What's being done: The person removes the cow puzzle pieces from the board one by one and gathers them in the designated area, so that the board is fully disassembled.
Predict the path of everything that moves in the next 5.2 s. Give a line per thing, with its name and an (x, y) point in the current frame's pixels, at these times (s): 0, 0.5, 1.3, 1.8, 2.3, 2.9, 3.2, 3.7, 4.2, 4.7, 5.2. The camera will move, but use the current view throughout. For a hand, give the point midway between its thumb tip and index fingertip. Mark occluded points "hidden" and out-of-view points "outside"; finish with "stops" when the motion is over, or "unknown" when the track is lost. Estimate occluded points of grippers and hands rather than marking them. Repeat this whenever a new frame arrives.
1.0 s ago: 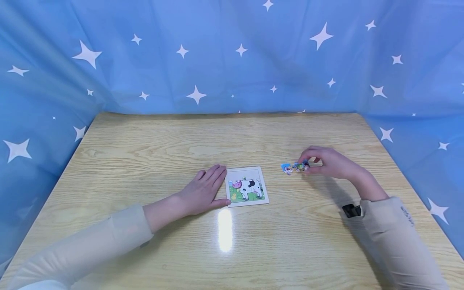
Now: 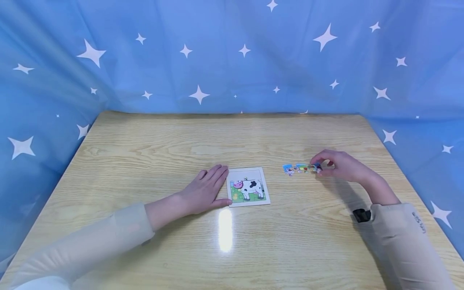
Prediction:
right hand: (319, 169) (319, 170) (311, 172) (299, 175) (288, 177) (272, 176) (265, 179) (255, 183) (247, 184) stops

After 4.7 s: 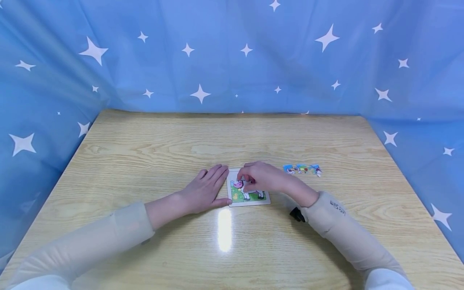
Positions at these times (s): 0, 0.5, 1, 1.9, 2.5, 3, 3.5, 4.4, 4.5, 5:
pink cow face puzzle piece: (238, 184) (238, 184) (238, 185) (239, 189) (241, 187) (249, 184) (263, 182) (282, 180) (284, 179) (290, 180)
right hand: (246, 187) (246, 187) (246, 187) (248, 195) (250, 187) (259, 183) (273, 180) (291, 178) (293, 178) (299, 178)

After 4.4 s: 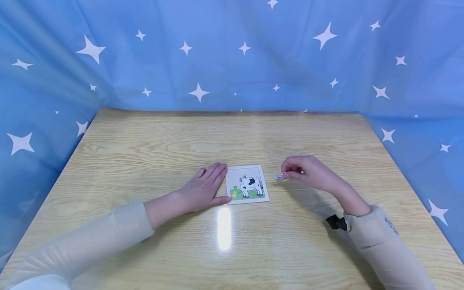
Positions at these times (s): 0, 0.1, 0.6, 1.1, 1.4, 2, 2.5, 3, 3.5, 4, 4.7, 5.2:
pink cow face puzzle piece: (281, 177) (283, 177) (288, 177) (292, 178) (293, 179) (293, 179) (293, 179) (292, 180) hidden hidden hidden hidden
right hand: (289, 176) (292, 176) (297, 175) (299, 176) (300, 175) (301, 176) (300, 176) (296, 177) (284, 180) (274, 180) (259, 182) (252, 183)

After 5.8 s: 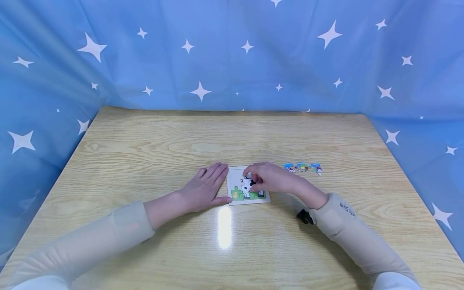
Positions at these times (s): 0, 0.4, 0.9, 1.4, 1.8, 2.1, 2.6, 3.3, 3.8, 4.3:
white cow shoulder puzzle piece: (246, 183) (246, 182) (247, 182) (247, 182) (247, 182) (248, 186) (254, 186) (273, 185) (287, 181) (296, 180)
right hand: (252, 184) (253, 185) (253, 184) (252, 183) (254, 182) (258, 186) (263, 186) (277, 182) (289, 177) (300, 177)

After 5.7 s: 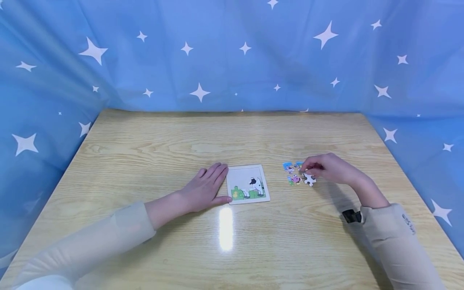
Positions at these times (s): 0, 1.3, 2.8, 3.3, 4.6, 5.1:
right hand: (310, 173) (303, 176) (274, 182) (266, 183) (260, 186) (259, 185)

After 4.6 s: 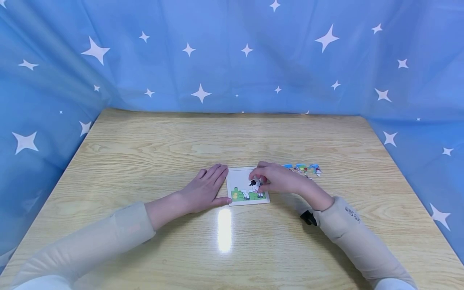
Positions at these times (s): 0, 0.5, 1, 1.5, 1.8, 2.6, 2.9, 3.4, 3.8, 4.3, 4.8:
black-spotted cow rump puzzle piece: (255, 183) (255, 183) (256, 183) (255, 185) (255, 188) (265, 184) (274, 184) (288, 183) (298, 183) (305, 181) (315, 183)
right hand: (260, 187) (259, 187) (260, 185) (262, 186) (263, 190) (272, 182) (280, 181) (295, 182) (305, 181) (312, 180) (321, 180)

